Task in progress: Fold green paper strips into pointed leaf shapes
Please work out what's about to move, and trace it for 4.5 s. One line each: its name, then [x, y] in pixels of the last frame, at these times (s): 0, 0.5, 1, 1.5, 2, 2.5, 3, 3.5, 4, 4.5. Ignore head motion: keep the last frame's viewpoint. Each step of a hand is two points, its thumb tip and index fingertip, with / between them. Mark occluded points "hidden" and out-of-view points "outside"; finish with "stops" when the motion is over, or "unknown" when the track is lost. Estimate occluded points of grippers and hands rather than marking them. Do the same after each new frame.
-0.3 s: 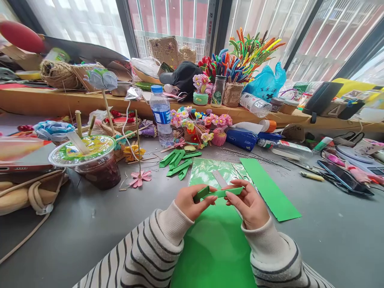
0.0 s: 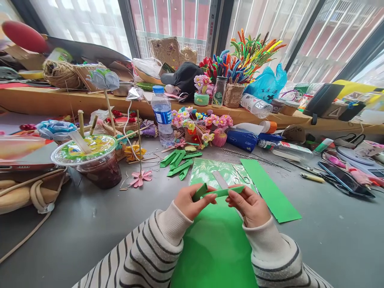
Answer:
stack of folded green paper leaves: [200, 192] [205, 192] [203, 197] [207, 199] [211, 202] [209, 202] [206, 203] [212, 200] [215, 199] [216, 200]
folded green paper strip with pointed ends: [228, 191] [237, 189] [250, 184] [216, 200] [214, 202] [211, 202] [209, 203] [215, 200] [218, 199] [219, 200]
left hand: [216, 195]/[216, 194] [224, 197]/[225, 206] [212, 183]/[217, 184] [210, 183]/[222, 177] [217, 192]/[228, 181] [218, 191]/[228, 190] [211, 190]/[216, 194] [217, 190]/[225, 192] [219, 196]/[216, 197] [221, 195]/[217, 199]
right hand: [230, 191]/[230, 189] [231, 194]/[232, 194] [247, 189]/[242, 179] [220, 205]/[218, 201] [218, 206]/[219, 211] [219, 206]/[216, 203] [215, 210]/[215, 209] [218, 205]/[220, 211] [222, 202]/[223, 208] [221, 202]/[223, 207]

